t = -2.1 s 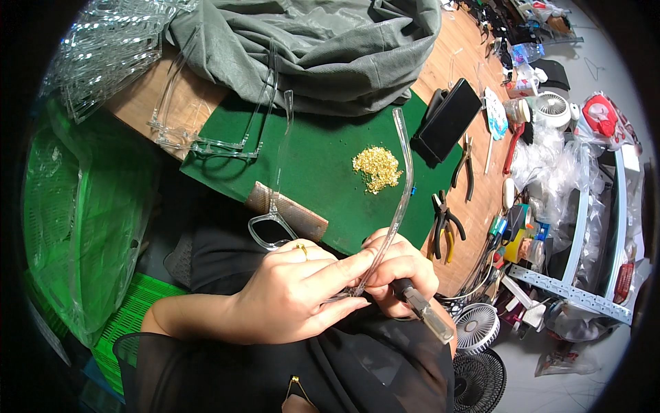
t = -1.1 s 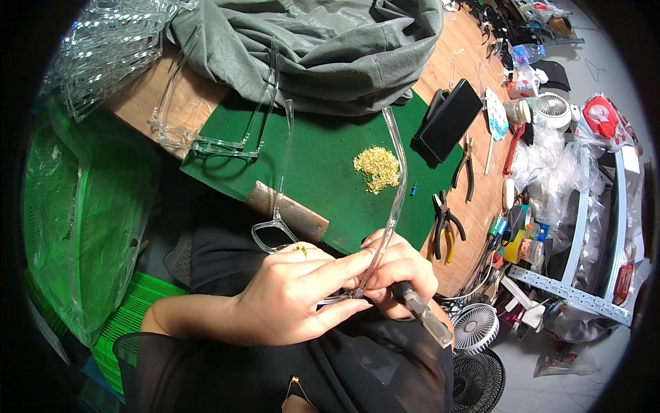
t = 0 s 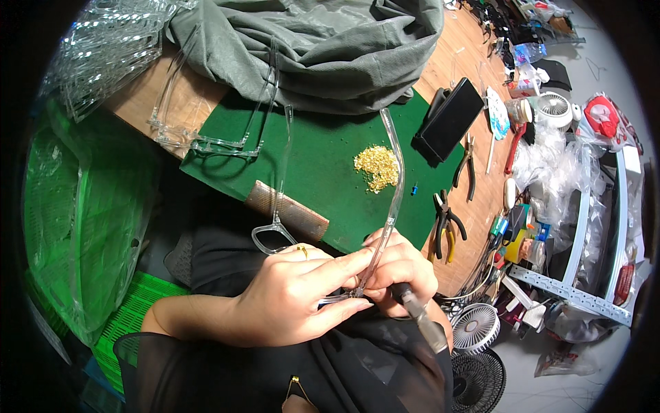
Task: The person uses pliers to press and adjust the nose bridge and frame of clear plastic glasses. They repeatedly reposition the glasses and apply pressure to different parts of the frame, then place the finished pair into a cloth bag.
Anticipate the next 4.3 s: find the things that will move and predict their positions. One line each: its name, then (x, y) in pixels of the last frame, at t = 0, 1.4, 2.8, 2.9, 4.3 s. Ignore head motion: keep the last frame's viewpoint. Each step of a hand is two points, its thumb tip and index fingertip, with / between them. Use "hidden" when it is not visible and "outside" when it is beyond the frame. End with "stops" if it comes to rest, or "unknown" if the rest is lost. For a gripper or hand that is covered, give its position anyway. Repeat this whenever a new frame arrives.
black-handled flat pliers: (416, 309) (417, 318) (380, 290) stops
clear plastic glasses frame: (320, 253) (324, 253) (328, 256) (329, 256) (337, 257)
left hand: (356, 302)/(369, 249) (361, 305)/(371, 250) (348, 301)/(367, 249) (348, 301)/(368, 248) (351, 296)/(372, 233)
right hand: (354, 289)/(370, 281) (353, 291)/(370, 281) (367, 302)/(388, 295) (366, 302)/(388, 295) (375, 317)/(373, 308)

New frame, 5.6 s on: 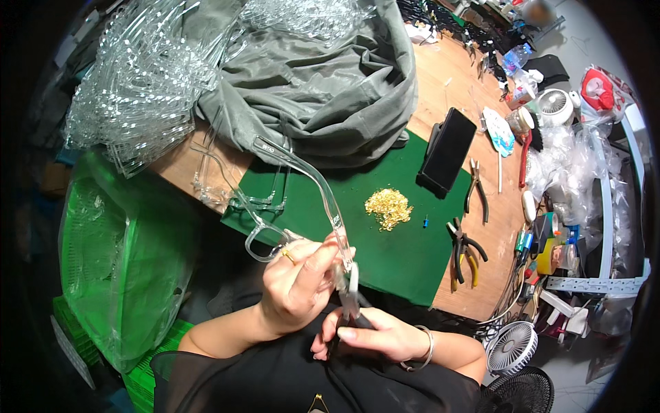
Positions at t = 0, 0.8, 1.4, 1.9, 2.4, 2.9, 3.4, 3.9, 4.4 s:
black-handled flat pliers: (351, 308) (337, 282) (445, 239) (423, 289) (429, 287) (435, 286) (441, 284) outside (466, 372)
clear plastic glasses frame: (301, 235) (276, 243) (256, 242) (243, 183) (248, 207) stops
clear plastic glasses frame: hidden hidden hidden hidden hidden (378, 18) (349, 9) (298, 194) (342, 228)
left hand: (336, 263)/(339, 240) (326, 257)/(330, 220) (305, 274)/(284, 229) (299, 214)/(292, 166) (366, 45)/(374, 29) (374, 21)/(367, 19) (326, 7)/(329, 17) (304, 206)/(306, 144) (362, 337)/(368, 272)
right hand: (341, 332)/(327, 339) (326, 288)/(326, 308) (416, 246)/(417, 235) (403, 274)/(408, 268) (414, 269)/(420, 263) (414, 272)/(420, 266) (423, 267)/(428, 264) outside (524, 376)/(523, 385)

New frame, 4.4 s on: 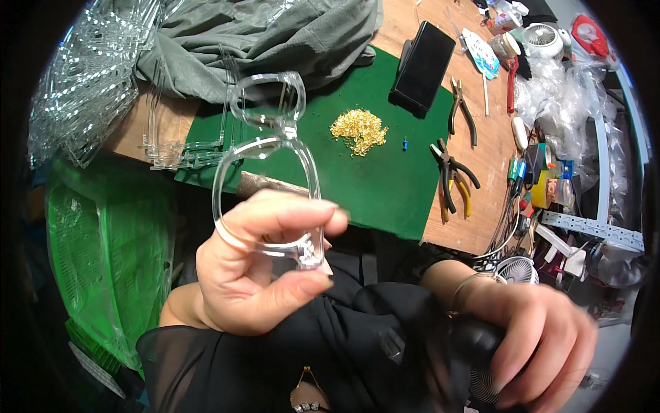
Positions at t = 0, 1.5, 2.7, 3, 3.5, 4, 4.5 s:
black-handled flat pliers: (469, 341) (362, 160) (405, 261) (411, 268) (408, 269) (378, 265) (377, 261)
clear plastic glasses frame: (273, 150) (281, 186) (291, 197) stops
left hand: (324, 298)/(318, 207) (334, 254)/(319, 170) (348, 273)/(346, 197) (349, 282)/(345, 197) (344, 285)/(343, 199) (336, 270)/(337, 195) (336, 266)/(333, 193)
right hand: (544, 352)/(542, 365) (362, 169)/(369, 163) (341, 241)/(352, 234) (342, 248)/(353, 241) (339, 256)/(348, 242) (362, 289)/(360, 280) (359, 282)/(381, 278)

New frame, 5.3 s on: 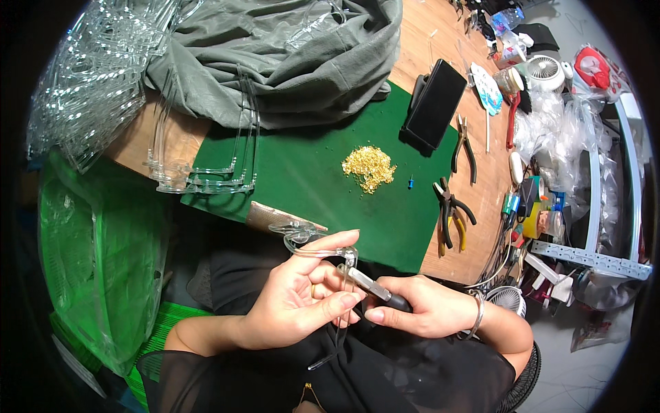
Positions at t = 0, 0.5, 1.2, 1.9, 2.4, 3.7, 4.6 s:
black-handled flat pliers: (383, 293) (389, 257) (364, 193) (421, 293) (425, 291) (383, 300) (378, 290)
clear plastic glasses frame: (311, 239) (275, 222) (273, 224) (304, 237) (307, 236) (332, 219) (324, 216)
left hand: (352, 299)/(351, 230) (321, 309)/(323, 240) (345, 300)/(330, 221) (357, 308)/(359, 240) (356, 315)/(362, 238) (362, 328)/(379, 283) (367, 310)/(370, 269)
right hand: (367, 316)/(378, 311) (378, 272)/(381, 257) (363, 204)/(370, 194) (356, 273)/(369, 269) (357, 285)/(369, 272) (377, 287)/(382, 270) (375, 280)/(373, 254)

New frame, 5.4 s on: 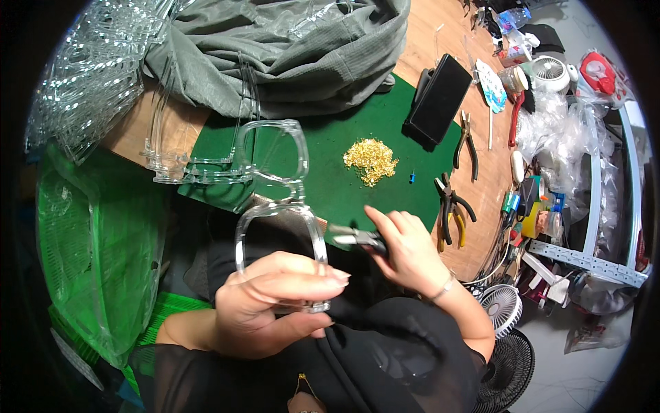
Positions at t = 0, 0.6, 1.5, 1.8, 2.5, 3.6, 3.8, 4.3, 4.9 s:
black-handled flat pliers: (364, 240) (356, 187) (419, 287) (414, 313) (412, 316) (394, 276) (389, 280) (382, 283) (382, 277)
clear plastic glasses frame: (287, 198) (312, 196) (350, 181) (351, 185) (365, 192) (357, 200) (363, 205) (390, 230) (382, 220)
left hand: (329, 322)/(337, 282) (317, 331)/(321, 307) (353, 283)/(309, 180) (347, 280)/(314, 183) (348, 283)/(326, 198) (364, 307)/(309, 192) (370, 320)/(319, 204) (368, 305)/(344, 237) (373, 313)/(338, 223)
right hand: (372, 248)/(371, 208) (360, 197)/(365, 188) (363, 260)/(373, 259) (352, 273)/(365, 272) (348, 282)/(367, 279) (390, 280)/(382, 249) (390, 284)/(377, 250) (392, 270)/(383, 253) (389, 274)/(378, 244)

